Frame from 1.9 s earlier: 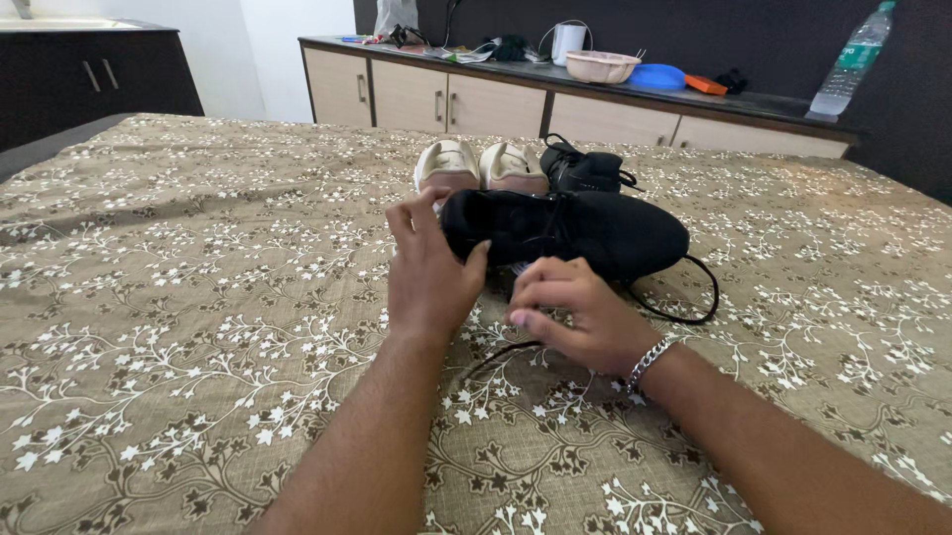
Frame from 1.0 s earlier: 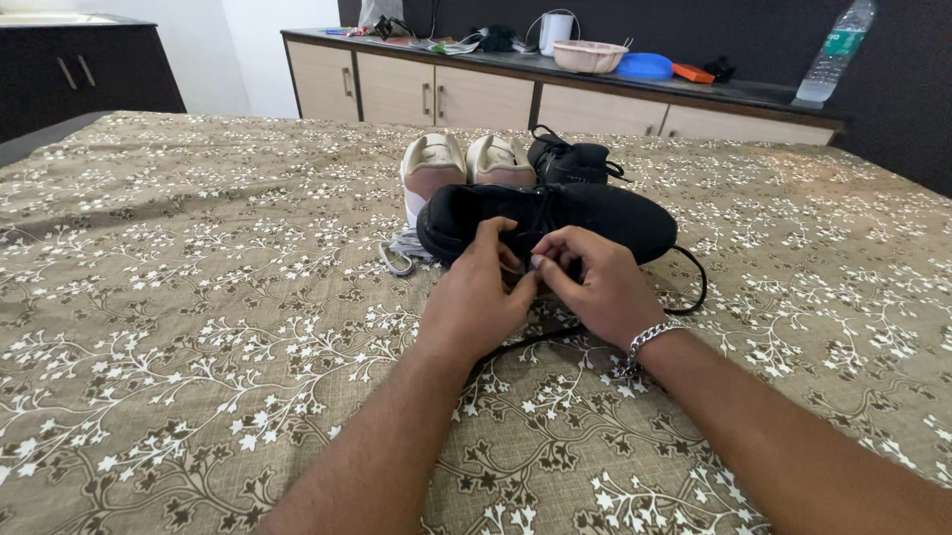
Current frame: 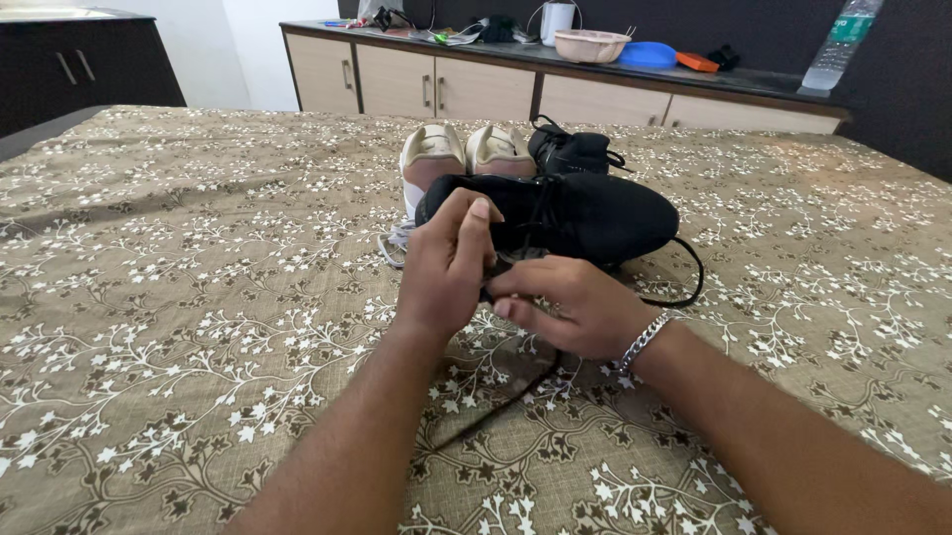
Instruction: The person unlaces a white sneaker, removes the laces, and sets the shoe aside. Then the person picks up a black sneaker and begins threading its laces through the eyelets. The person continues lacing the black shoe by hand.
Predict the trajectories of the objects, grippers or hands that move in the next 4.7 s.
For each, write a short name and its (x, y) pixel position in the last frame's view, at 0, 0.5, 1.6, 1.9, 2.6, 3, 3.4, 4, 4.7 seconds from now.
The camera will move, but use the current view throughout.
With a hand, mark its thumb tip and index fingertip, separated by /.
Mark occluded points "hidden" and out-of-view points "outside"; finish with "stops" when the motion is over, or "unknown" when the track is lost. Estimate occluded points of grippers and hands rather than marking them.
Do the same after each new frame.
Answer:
black shoelace: (553, 363) (587, 352) stops
left hand: (479, 208)/(493, 223) (515, 247)/(510, 214) (505, 258)/(510, 240) (506, 256)/(512, 243) (525, 260)/(514, 237) (512, 249)/(518, 235) (504, 243)/(516, 243) (509, 248)/(515, 246) (515, 252)/(517, 238)
right hand: (506, 313)/(498, 297) (555, 222)/(561, 217) (562, 213)/(554, 209) (542, 236)/(533, 215) (564, 222)/(555, 201) (544, 248)/(541, 236) (546, 250)/(539, 240) (573, 218)/(566, 217) (552, 240)/(547, 231)

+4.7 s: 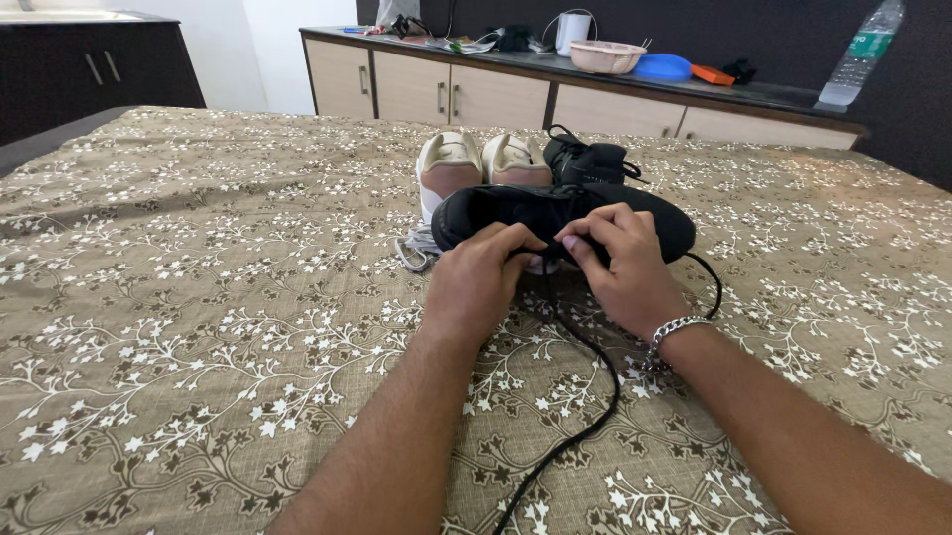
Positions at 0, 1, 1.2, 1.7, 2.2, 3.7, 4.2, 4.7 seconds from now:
black shoelace: (598, 351) (592, 355) (541, 345) (542, 341) (509, 336) (525, 301) stops
left hand: (533, 256)/(536, 242) (537, 254)/(534, 243) (535, 255)/(532, 245) (536, 253)/(536, 241) (538, 254)/(535, 244) outside unknown
right hand: (569, 245)/(565, 236) (578, 238)/(569, 237) (604, 215)/(598, 216) (571, 242)/(563, 235) (580, 228)/(584, 212) (577, 233)/(581, 230) (577, 235)/(582, 230) (572, 239)/(575, 219)

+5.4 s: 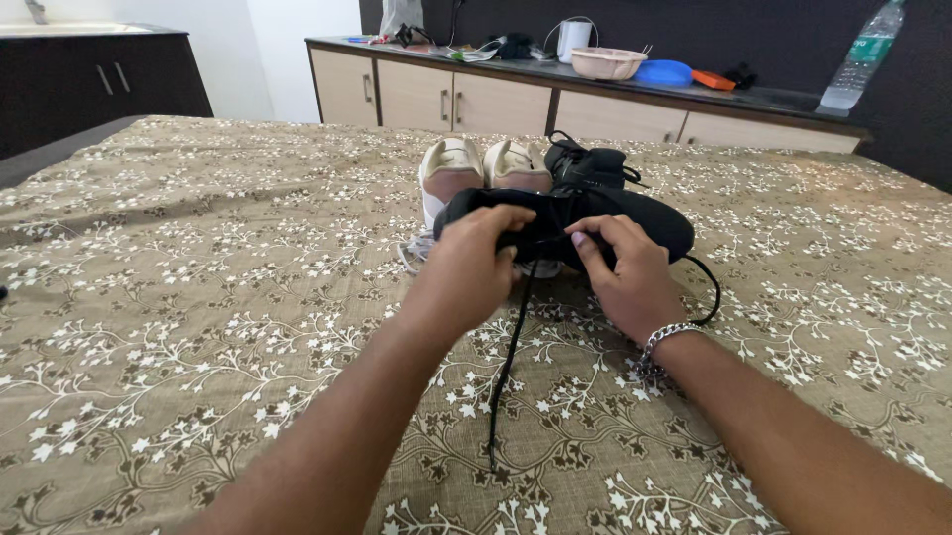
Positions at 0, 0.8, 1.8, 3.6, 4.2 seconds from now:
black shoelace: (522, 312) (524, 327) (507, 336) (527, 304) (526, 308)
left hand: (514, 251)/(530, 215) (534, 264)/(534, 243) (536, 259)/(542, 243) outside (510, 268)/(527, 232)

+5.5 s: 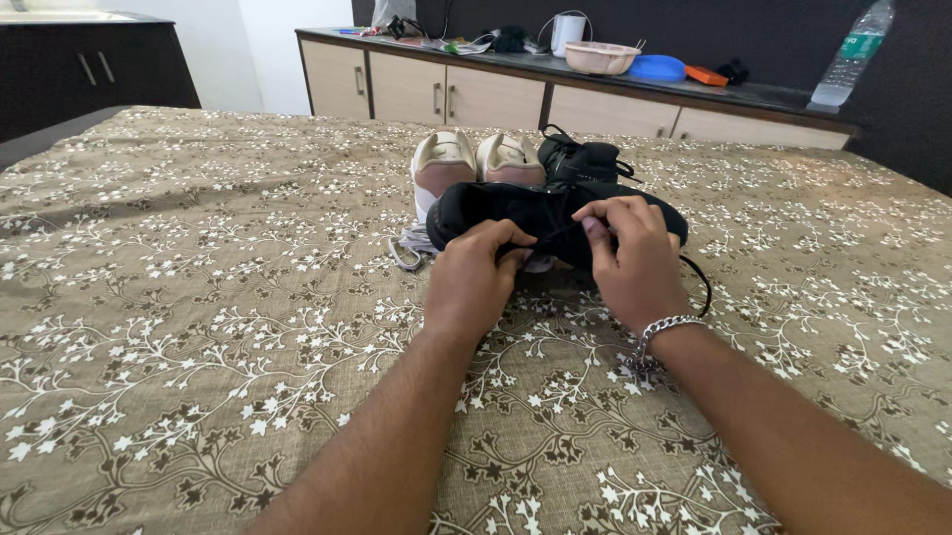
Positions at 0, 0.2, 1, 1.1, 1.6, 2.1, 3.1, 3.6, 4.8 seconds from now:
black shoelace: (568, 232) (560, 234) (560, 233) (569, 228) (566, 227) (568, 229) (608, 315) (605, 314) (600, 318)
left hand: (524, 251)/(527, 239) (524, 255)/(527, 237) (526, 258)/(529, 243) (528, 257)/(528, 243) (536, 266)/(526, 245) (530, 259)/(528, 244) (550, 276)/(528, 244) (534, 261)/(534, 238) (553, 261)/(522, 253)
right hand: (585, 220)/(580, 219) (564, 243)/(561, 220) (568, 239)/(560, 231) (580, 231)/(574, 228) (575, 235)/(565, 209) (579, 234)/(579, 227) (580, 218)/(581, 213) (594, 215)/(594, 218) (576, 230)/(581, 223)

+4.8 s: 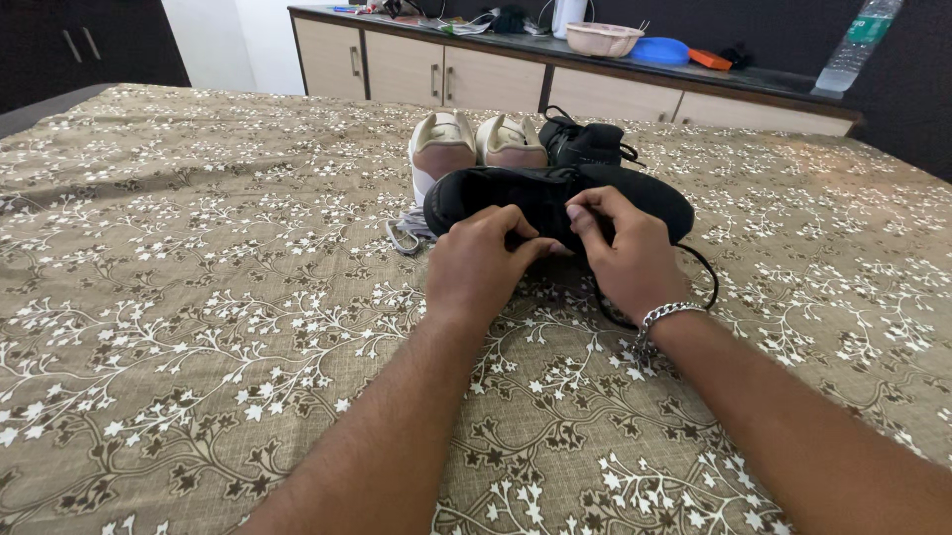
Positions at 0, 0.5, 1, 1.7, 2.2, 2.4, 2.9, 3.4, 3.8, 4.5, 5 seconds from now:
black shoelace: (601, 305) (587, 303) (582, 303) (582, 304) (579, 303) (579, 306) (576, 300) (672, 267) (576, 302) stops
left hand: (555, 246)/(523, 238) (546, 241)/(526, 232) (546, 243)/(526, 236) (532, 247)/(530, 227) (530, 241)/(533, 235) (526, 240)/(531, 228) (535, 237)/(539, 221) (531, 233)/(538, 191) (525, 220)/(516, 218) (553, 270)/(553, 251) (544, 239)/(537, 215)
right hand: (578, 215)/(583, 208) (604, 188)/(598, 193) (656, 174)/(653, 175) (570, 213)/(582, 216) (557, 221)/(566, 213) (556, 227)/(562, 223) (565, 215)/(569, 205) (543, 259)/(546, 243) (554, 226)/(557, 204) stops

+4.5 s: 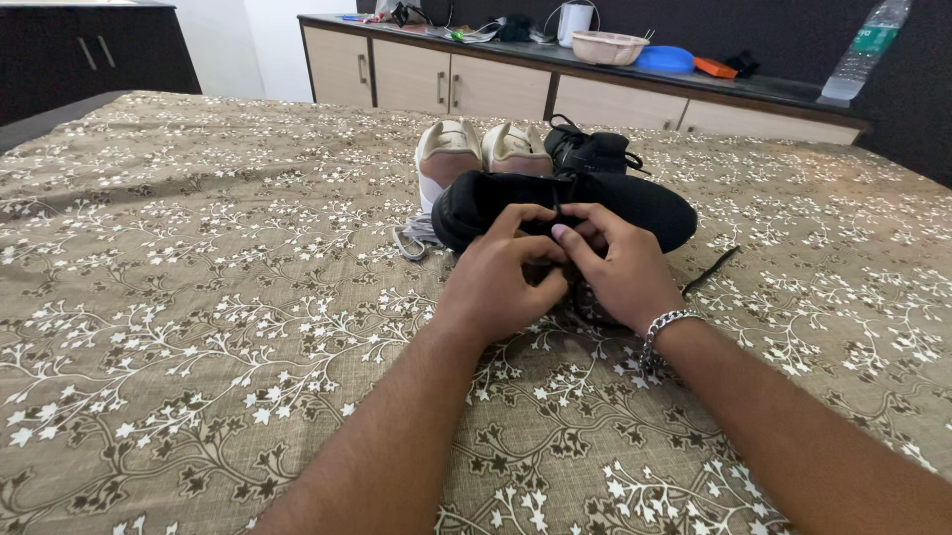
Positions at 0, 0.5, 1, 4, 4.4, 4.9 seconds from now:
left hand: (559, 278)/(559, 260) (550, 247)/(543, 224) (550, 243)/(538, 222) outside (553, 202)/(538, 216) (550, 218)/(545, 226)
right hand: (560, 233)/(566, 210) (563, 228)/(563, 217) (555, 244)/(564, 217) (542, 263)/(547, 252) (562, 246)/(564, 236) (573, 229)/(564, 216)

